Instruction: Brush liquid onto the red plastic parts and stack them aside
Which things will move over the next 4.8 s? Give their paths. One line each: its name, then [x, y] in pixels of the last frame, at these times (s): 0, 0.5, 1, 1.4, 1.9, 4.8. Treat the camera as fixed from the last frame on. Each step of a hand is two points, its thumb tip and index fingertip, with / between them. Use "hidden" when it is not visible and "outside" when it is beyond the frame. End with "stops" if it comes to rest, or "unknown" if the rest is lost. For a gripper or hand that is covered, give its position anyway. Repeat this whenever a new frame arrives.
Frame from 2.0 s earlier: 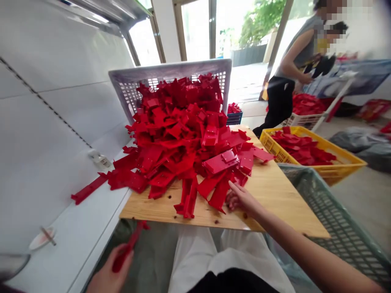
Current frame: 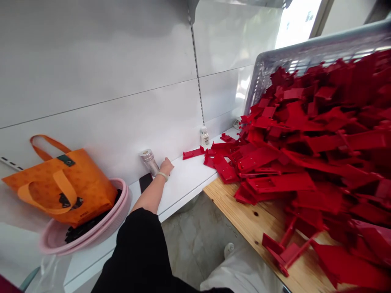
small white dish: hidden [188, 159] [320, 191] hidden hidden outside
thin wooden brush: hidden hidden [354, 191] hidden hidden outside
left hand: [176, 165]/[172, 162] [190, 163]/[184, 157] [298, 188]/[279, 169] outside outside unknown

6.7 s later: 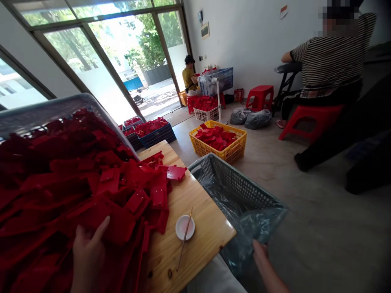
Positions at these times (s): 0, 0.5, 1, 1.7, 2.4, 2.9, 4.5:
thin wooden brush: [185, 238] [185, 238] [185, 238] [180, 225] [188, 222] [189, 220] [162, 261]
red plastic part: [107, 220] [94, 226] [75, 273] outside outside hidden [137, 277]
gray-green basket with plastic liner: [235, 208] [232, 205] [228, 201] stops
left hand: [114, 217]/[105, 213] [94, 223]/[81, 215] [50, 262]/[62, 240] outside/[101, 263] [106, 263]/[129, 238] unknown

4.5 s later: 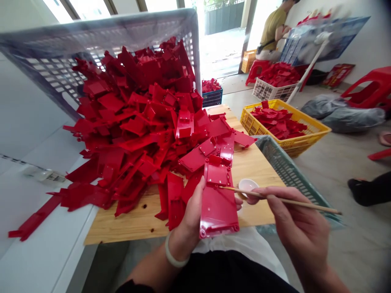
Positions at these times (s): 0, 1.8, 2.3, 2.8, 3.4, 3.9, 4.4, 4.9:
thin wooden brush: [280, 199] [269, 220] [277, 221] [275, 193] [381, 214] outside [383, 227] [318, 202]
red plastic part: [218, 198] [219, 202] [221, 202] [221, 202] [239, 182] hidden hidden hidden
red plastic part: [244, 140] [244, 140] [244, 140] [244, 140] [244, 140] [244, 140] [245, 137] [250, 129]
left hand: [205, 176]/[229, 183] [205, 174]/[222, 180] [208, 175]/[231, 189] [210, 178]/[232, 187] [238, 161]/[250, 168] unknown
right hand: [268, 197]/[260, 191] [254, 215]/[242, 210] [257, 215]/[246, 209] [266, 191]/[260, 190] [381, 207]/[373, 203] outside outside/[371, 216] [325, 200]/[312, 199]

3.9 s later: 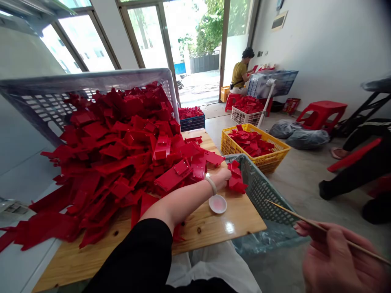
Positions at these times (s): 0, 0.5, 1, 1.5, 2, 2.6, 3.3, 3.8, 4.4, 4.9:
thin wooden brush: [330, 233] [301, 226] [265, 211] [234, 202] [237, 202] [243, 200] [241, 202] [249, 208] [227, 211] [227, 211]
red plastic part: [213, 158] [216, 157] [214, 152] [193, 181] [181, 188] [177, 190] [160, 172] [182, 201] [183, 206] [186, 208]
right hand: [327, 226]/[324, 227] [293, 219]/[289, 216] [261, 206]/[257, 208] [229, 200]/[230, 204] [232, 201]/[232, 202] [235, 198]/[237, 198] [235, 201]/[237, 201] [240, 205]/[236, 199] [217, 210]/[212, 202] [217, 211]/[212, 204]

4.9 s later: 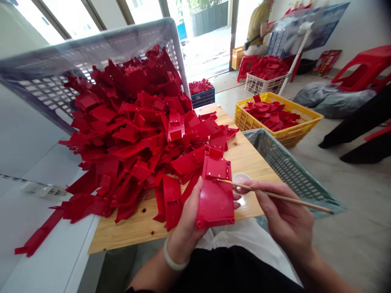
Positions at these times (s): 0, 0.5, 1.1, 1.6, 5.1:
thin wooden brush: [274, 195] [279, 206] [277, 208] [271, 210] [283, 185]
red plastic part: [216, 190] [218, 192] [218, 193] [220, 192] [224, 129]
left hand: [202, 176]/[228, 182] [206, 176]/[223, 182] [210, 175]/[225, 184] [210, 177]/[225, 181] [230, 111]/[225, 108]
right hand: [256, 194]/[252, 186] [247, 199]/[247, 189] [246, 199]/[244, 194] [248, 204]/[243, 195] [277, 183]/[271, 184]

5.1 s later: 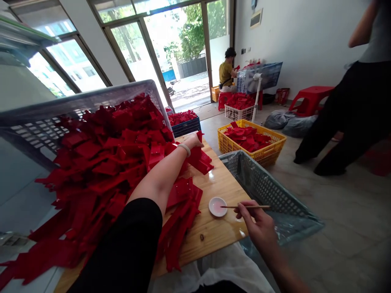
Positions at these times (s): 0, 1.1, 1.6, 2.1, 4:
thin wooden brush: [245, 207] [239, 207] [234, 206] [233, 206] [227, 226]
red plastic part: hidden hidden [160, 163] [168, 212] [188, 231]
right hand: [239, 206]/[238, 207] [233, 205]/[233, 207] [227, 204]/[229, 207] [225, 205]/[231, 208] [218, 223]/[208, 218]

